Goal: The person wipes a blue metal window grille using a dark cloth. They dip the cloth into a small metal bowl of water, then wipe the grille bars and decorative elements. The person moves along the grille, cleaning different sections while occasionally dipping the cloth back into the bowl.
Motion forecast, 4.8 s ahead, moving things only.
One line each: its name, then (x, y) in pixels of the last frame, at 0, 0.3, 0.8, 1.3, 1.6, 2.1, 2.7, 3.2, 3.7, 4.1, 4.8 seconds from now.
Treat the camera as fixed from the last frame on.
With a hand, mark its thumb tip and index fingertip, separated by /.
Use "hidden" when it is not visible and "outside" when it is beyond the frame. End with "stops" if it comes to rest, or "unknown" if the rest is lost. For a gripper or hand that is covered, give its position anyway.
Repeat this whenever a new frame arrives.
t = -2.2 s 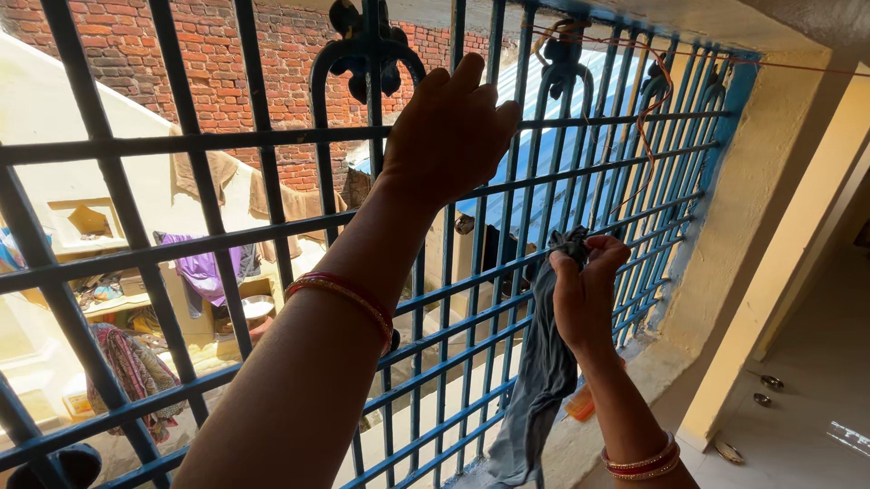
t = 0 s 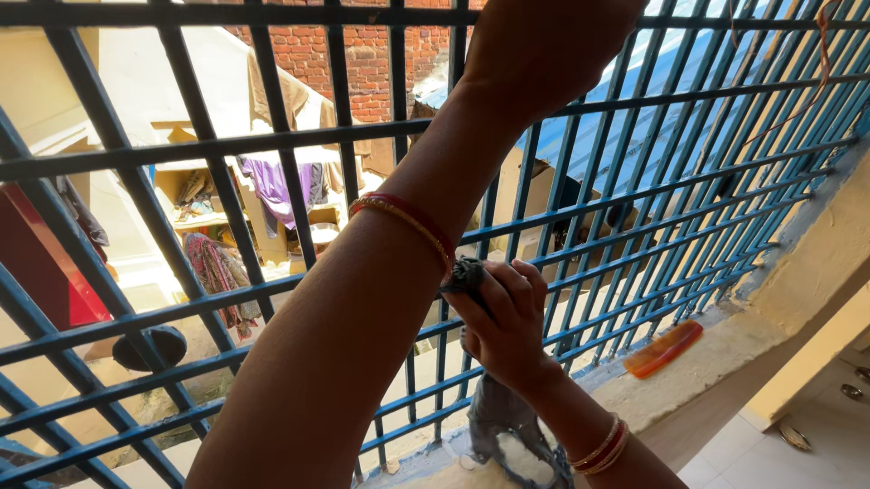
dark grey tattered cloth: (500, 405) (581, 347) (613, 346) (592, 363) (601, 367) (633, 382) (641, 378) (649, 379) (636, 377) (605, 377) (640, 366)
left hand: outside/(593, 5) outside outside outside outside (650, 185)/(657, 152) (619, 175)/(582, 189) (620, 173)/(578, 187) (661, 193)/(583, 183) (652, 184)/(582, 178) (648, 178)/(586, 174)
right hand: (469, 295)/(456, 282) (603, 239)/(596, 232) (638, 240)/(629, 220) (612, 226)/(622, 213) (620, 219)/(629, 206) (653, 237)/(654, 225) (657, 228)/(652, 211) (668, 227)/(663, 223) (642, 229)/(651, 221) (610, 222)/(624, 209) (674, 226)/(660, 230)

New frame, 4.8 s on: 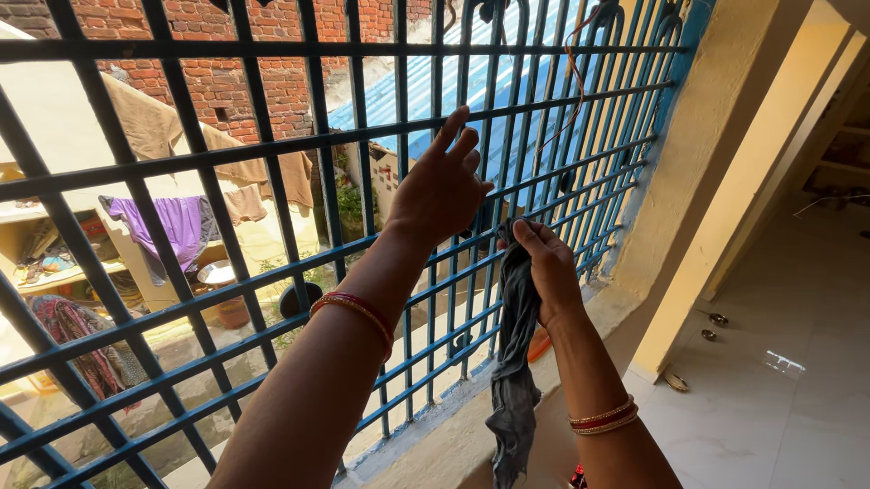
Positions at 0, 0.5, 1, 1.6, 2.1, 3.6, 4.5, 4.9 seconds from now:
dark grey tattered cloth: (514, 353) (489, 372) (486, 368) (479, 366) (486, 361) (506, 372) (495, 351) (523, 355)
right hand: (520, 228)/(512, 233) (470, 238)/(476, 228) (479, 214)/(490, 213) (480, 222)/(489, 214) (476, 225)/(484, 222) (469, 251)/(485, 232) (500, 214)/(501, 206) (494, 222)/(498, 210)

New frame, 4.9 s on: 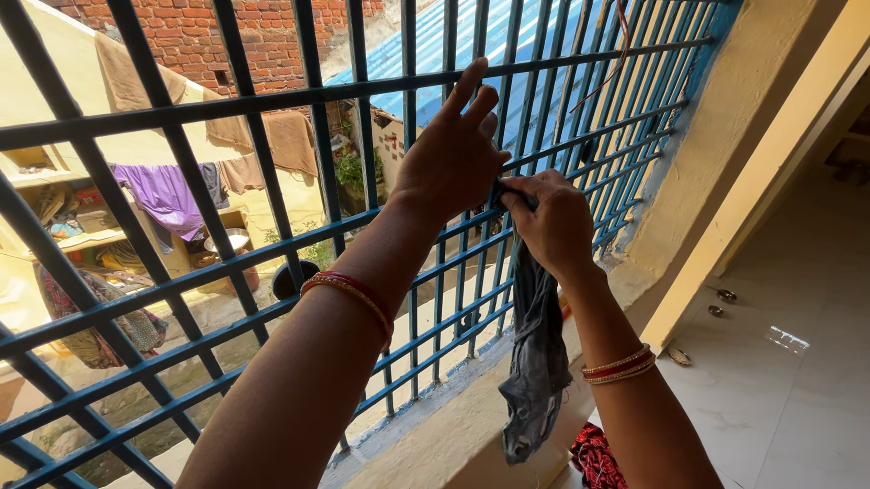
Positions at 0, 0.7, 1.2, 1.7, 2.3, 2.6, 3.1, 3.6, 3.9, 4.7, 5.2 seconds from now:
dark grey tattered cloth: (536, 333) (509, 354) (542, 329) (520, 308) (511, 306) (521, 309) (549, 286) (534, 252) (534, 266) (543, 266) (508, 311)
left hand: (507, 157)/(444, 165) (508, 157)/(446, 157) (510, 155)/(449, 155) (503, 159)/(447, 164) (497, 155)/(440, 159) (498, 153)/(446, 155) (491, 157)/(446, 163) (486, 163)/(441, 170) (482, 161)/(435, 168) (492, 161)/(436, 164) (480, 152)/(440, 165)
right hand: (507, 190)/(512, 177) (499, 210)/(494, 195) (581, 191)/(577, 179) (531, 174)/(537, 177) (501, 189)/(512, 194) (531, 170)/(536, 169) (578, 143)/(579, 133) (567, 81)/(576, 95) (551, 116)/(564, 124) (551, 87)/(563, 102) (551, 173)/(555, 179)

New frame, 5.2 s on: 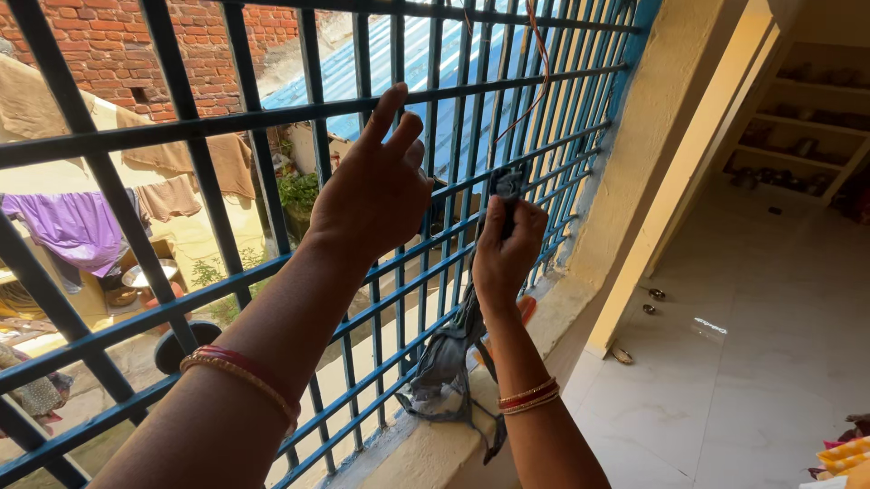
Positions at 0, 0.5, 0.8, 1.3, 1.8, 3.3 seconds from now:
dark grey tattered cloth: (457, 342) (439, 385) (445, 402) (444, 410) (451, 420) (485, 404)
left hand: (416, 184)/(377, 198) (444, 183)/(388, 183) (439, 195)/(395, 171) (404, 192)/(393, 160) (390, 285)/(397, 196) (423, 354)/(394, 325)
right hand: (489, 201)/(495, 206) (441, 306)/(446, 280) (447, 332)/(451, 315) (454, 351)/(457, 334) (464, 355)/(464, 337) (416, 373)/(424, 364)

